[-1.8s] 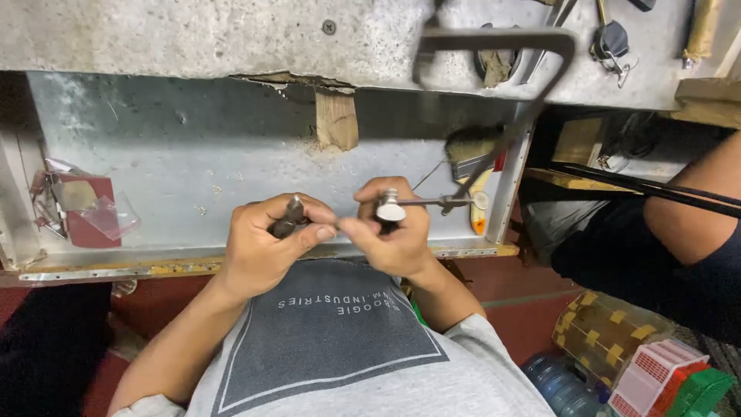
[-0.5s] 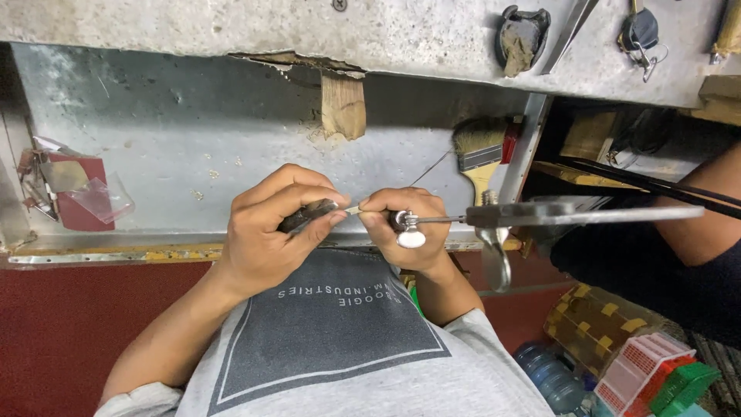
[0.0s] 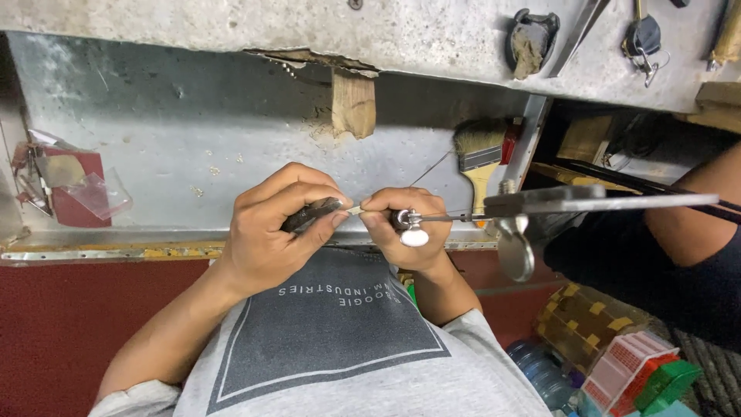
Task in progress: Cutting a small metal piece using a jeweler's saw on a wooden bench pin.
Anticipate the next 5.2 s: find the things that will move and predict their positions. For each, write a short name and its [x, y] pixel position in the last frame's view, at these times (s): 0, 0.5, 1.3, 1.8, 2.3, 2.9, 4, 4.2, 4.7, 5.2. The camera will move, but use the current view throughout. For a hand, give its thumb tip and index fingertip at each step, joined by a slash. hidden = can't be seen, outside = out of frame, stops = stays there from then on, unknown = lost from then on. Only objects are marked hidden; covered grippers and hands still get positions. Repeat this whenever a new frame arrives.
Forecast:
jeweler's saw: [515, 208] [514, 209] [534, 141] [505, 125] [364, 155] [385, 144] [399, 147] [397, 148] [387, 157] [385, 154]
small dark pliers: [315, 213] [326, 213] [336, 202] [322, 191] [331, 159] [334, 157] [335, 157] [335, 157] [335, 155] [336, 149]
small metal piece: [355, 210] [365, 208] [369, 189] [346, 170] [342, 140] [346, 139] stops
left hand: [343, 206]/[350, 201] [349, 209]/[353, 203] [303, 231]/[335, 185] [314, 220]/[327, 167] [321, 200]/[328, 140] [319, 203]/[328, 139] [314, 204]/[327, 139] [315, 203]/[329, 138] [318, 199]/[329, 138] [312, 195]/[328, 137]
right hand: [365, 206]/[366, 203] [372, 200]/[369, 198] [381, 188]/[379, 183] [365, 177]/[365, 156] [349, 165]/[348, 152] [342, 158]/[352, 164] [343, 160]/[363, 170] [343, 159]/[363, 170] [350, 172]/[363, 175] [358, 166]/[358, 174]

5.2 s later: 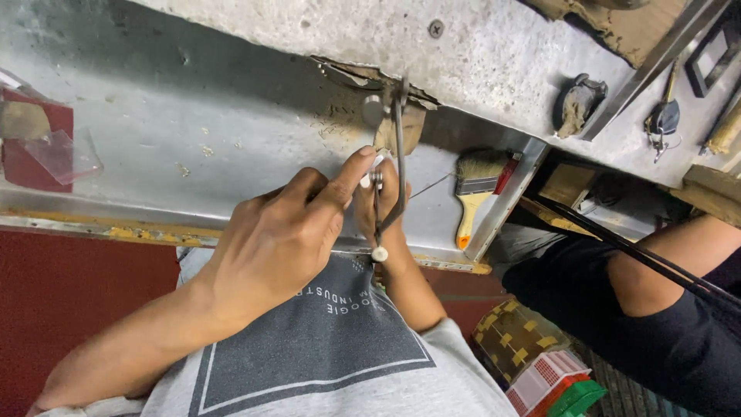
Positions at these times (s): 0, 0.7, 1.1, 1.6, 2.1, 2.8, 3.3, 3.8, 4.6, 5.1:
jeweler's saw: [397, 168] [399, 162] [383, 174] [358, 163] [345, 166] [385, 185] [379, 177] [365, 165] [385, 181] [381, 183]
right hand: [366, 174]/[367, 183] [378, 163]/[377, 176] [381, 170]/[371, 177] [387, 161]/[393, 176] [376, 153]/[389, 173] [383, 169]/[392, 193] [372, 159]/[381, 181] [372, 155]/[393, 171] [386, 160]/[401, 189] [385, 168]/[400, 194]

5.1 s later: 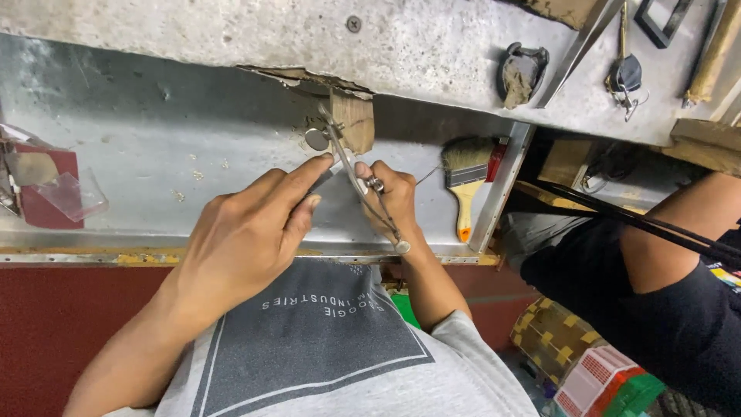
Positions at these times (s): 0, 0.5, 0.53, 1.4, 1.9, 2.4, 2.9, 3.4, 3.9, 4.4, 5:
jeweler's saw: [359, 185] [361, 179] [361, 179] [357, 176] [363, 176] [489, 256] [494, 264] [439, 205] [357, 167] stops
small dark pliers: [323, 178] [322, 171] [322, 171] [321, 166] [324, 165] [321, 196] [324, 195] [328, 165] [334, 165] hidden hidden
small metal piece: [343, 163] [344, 153] [343, 153] [334, 155] [337, 155] [341, 187] [344, 183] [344, 151] stops
left hand: [310, 204]/[326, 158] [297, 201]/[321, 153] [298, 201]/[321, 152] [298, 203]/[319, 149] [295, 205]/[318, 147] [288, 232]/[315, 179] [292, 230]/[322, 175] [302, 200]/[324, 148] [285, 205]/[329, 150] [291, 203]/[329, 152] [273, 202]/[329, 155]
right hand: [360, 170]/[380, 194] [346, 177]/[352, 194] [346, 177]/[348, 191] [339, 172]/[353, 194] [345, 177]/[362, 200] [347, 193]/[350, 179] [348, 188]/[355, 177] [361, 173]/[356, 178] [344, 170]/[342, 170] [343, 169]/[343, 172] [344, 166]/[359, 186]

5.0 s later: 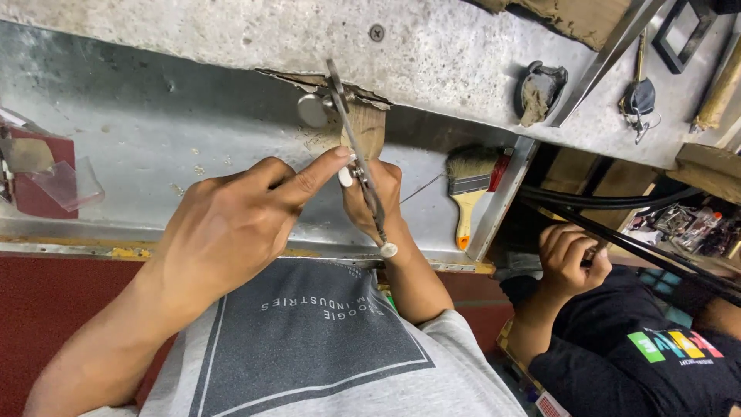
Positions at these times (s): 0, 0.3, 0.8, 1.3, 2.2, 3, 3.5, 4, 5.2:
jeweler's saw: [359, 168] [369, 183] [369, 188] [369, 190] [348, 173] [333, 178] [340, 176] [362, 191] [335, 170]
left hand: [278, 202]/[340, 157] [289, 195]/[339, 154] [280, 191]/[335, 151] [309, 194]/[320, 158] [297, 195]/[328, 152] [299, 198]/[331, 145] [296, 196]/[325, 152] [296, 193]/[330, 149] [289, 194]/[325, 145]
right hand: [351, 167]/[365, 188] [355, 184]/[361, 199] [361, 184]/[355, 188] [360, 191]/[370, 207] [355, 167]/[357, 173] [353, 159]/[364, 176] [353, 166]/[353, 170] [354, 186]/[368, 198] [358, 157]/[361, 165]

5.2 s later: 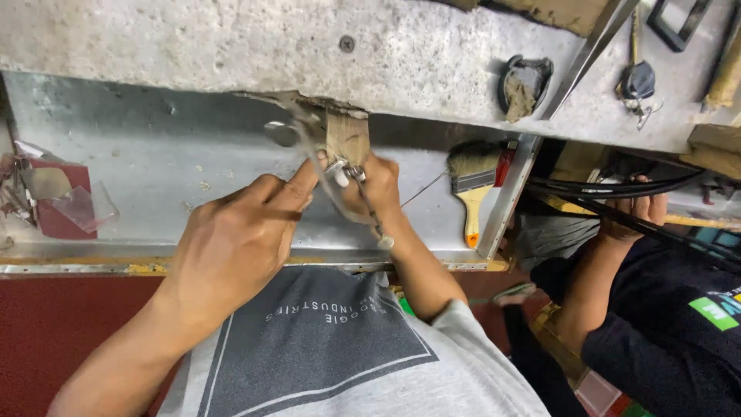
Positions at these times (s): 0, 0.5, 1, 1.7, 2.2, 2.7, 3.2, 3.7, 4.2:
jeweler's saw: [336, 180] [356, 188] [364, 197] [324, 183] [343, 184] [361, 193] [363, 198] [364, 196] [369, 194]
left hand: [283, 209]/[315, 160] [296, 203]/[318, 159] [292, 202]/[322, 160] [282, 209]/[321, 162] [293, 208]/[316, 163] [296, 200]/[320, 160] [291, 199]/[323, 159] [296, 203]/[319, 160] [297, 201]/[320, 163]
right hand: [357, 165]/[361, 173] [357, 186]/[358, 187] [361, 192]/[377, 214] [352, 170]/[363, 179] [344, 175]/[355, 178] [360, 186]/[375, 207] [367, 191]/[384, 212] [365, 185]/[377, 203] [365, 184]/[379, 206]

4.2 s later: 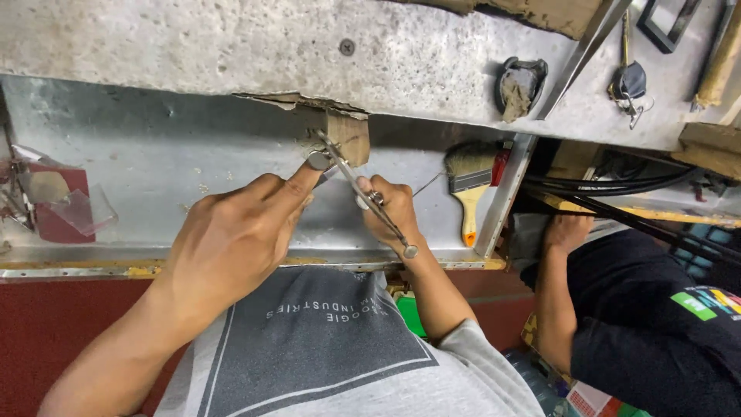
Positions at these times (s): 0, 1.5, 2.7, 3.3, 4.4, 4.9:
jeweler's saw: [365, 195] [570, 188] [573, 195] [524, 237] [344, 171] [347, 166]
small dark pliers: [326, 175] [307, 217] [309, 217] [323, 236] [318, 186] [320, 183]
small metal piece: hidden [339, 203] [342, 202] [358, 223] [331, 173] [332, 169]
left hand: [293, 204]/[316, 166] [290, 242]/[312, 203] [296, 241]/[313, 200] [307, 263]/[328, 222] [284, 228]/[318, 165] [280, 227]/[315, 164]
right hand: [360, 185]/[376, 206] [456, 199]/[433, 191] [444, 221]/[427, 211] [358, 223]/[358, 212] [346, 176]/[359, 197] [336, 184]/[356, 197]

